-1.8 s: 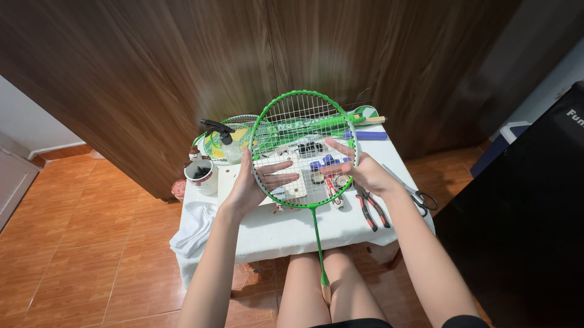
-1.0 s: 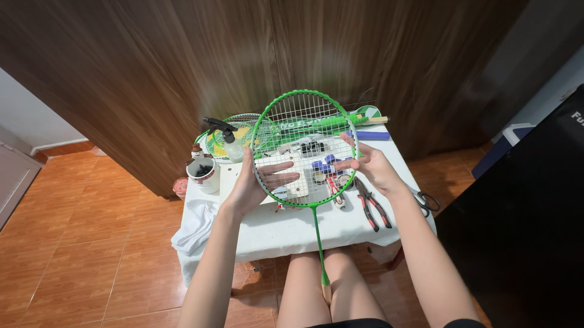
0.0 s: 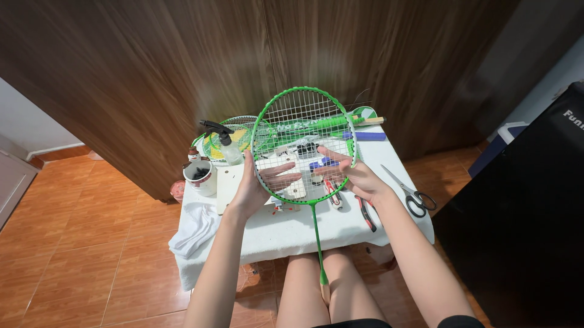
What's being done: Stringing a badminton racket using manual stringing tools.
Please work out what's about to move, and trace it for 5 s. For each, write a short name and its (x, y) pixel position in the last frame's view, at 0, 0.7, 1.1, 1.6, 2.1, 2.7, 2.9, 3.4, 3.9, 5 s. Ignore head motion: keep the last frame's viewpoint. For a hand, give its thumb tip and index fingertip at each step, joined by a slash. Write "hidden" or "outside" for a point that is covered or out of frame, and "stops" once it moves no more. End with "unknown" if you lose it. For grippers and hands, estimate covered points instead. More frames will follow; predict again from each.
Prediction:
left hand: (246, 150)/(295, 164) (242, 152)/(291, 169) (244, 151)/(291, 168) (243, 151)/(295, 161) (240, 150)/(295, 163) (246, 151)/(281, 155) (245, 152)/(280, 157) (246, 155)/(283, 159) (247, 155)/(291, 167) (250, 157)/(295, 171)
right hand: (347, 159)/(321, 150) (347, 167)/(328, 149) (344, 166)/(333, 143) (348, 151)/(321, 149) (349, 155)/(321, 149) (345, 162)/(329, 144) (338, 163)/(338, 140) (338, 169)/(319, 156) (337, 167)/(319, 153) (347, 165)/(331, 149)

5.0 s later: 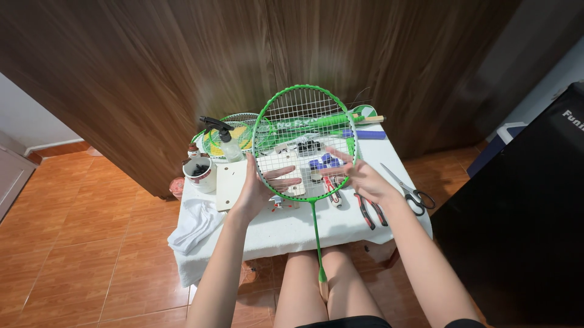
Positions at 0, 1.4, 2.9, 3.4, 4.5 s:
right hand: (347, 163)/(331, 148) (342, 169)/(320, 159) (342, 166)/(320, 161) (343, 167)/(314, 166) (343, 171)/(325, 161)

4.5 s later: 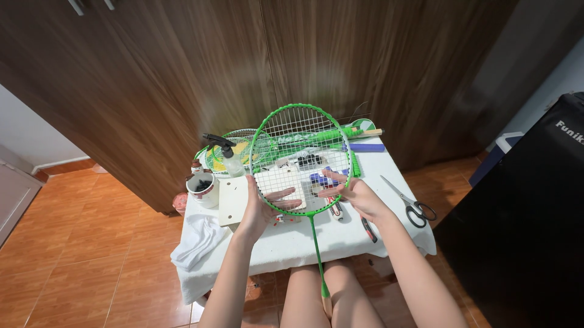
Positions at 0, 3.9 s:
left hand: (248, 176)/(295, 190) (260, 327)/(254, 312)

